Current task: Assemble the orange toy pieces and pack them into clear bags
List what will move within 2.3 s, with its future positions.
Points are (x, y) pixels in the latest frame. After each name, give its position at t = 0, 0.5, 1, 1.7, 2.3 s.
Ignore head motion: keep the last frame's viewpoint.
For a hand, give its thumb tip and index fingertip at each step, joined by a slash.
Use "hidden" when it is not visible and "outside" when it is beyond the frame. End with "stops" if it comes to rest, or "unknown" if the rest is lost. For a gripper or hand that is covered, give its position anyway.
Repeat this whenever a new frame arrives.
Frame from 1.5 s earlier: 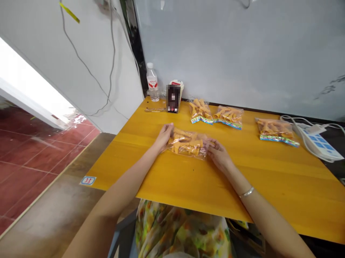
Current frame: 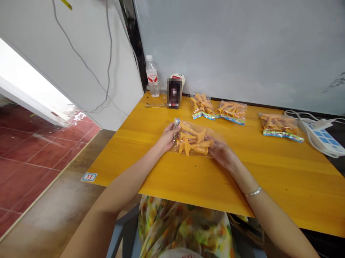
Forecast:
clear plastic bag with blue header: (193, 140) (194, 142) (193, 138) (179, 132) (153, 125)
bunch of orange toy pieces: (194, 141) (195, 144) (194, 139) (202, 141) (209, 143)
left hand: (183, 126)/(179, 125) (187, 130)/(184, 125) (180, 121)/(179, 124) (160, 114)/(160, 120) (136, 110)/(128, 104)
right hand: (211, 142)/(207, 138) (204, 141)/(201, 137) (204, 133)/(204, 130) unknown

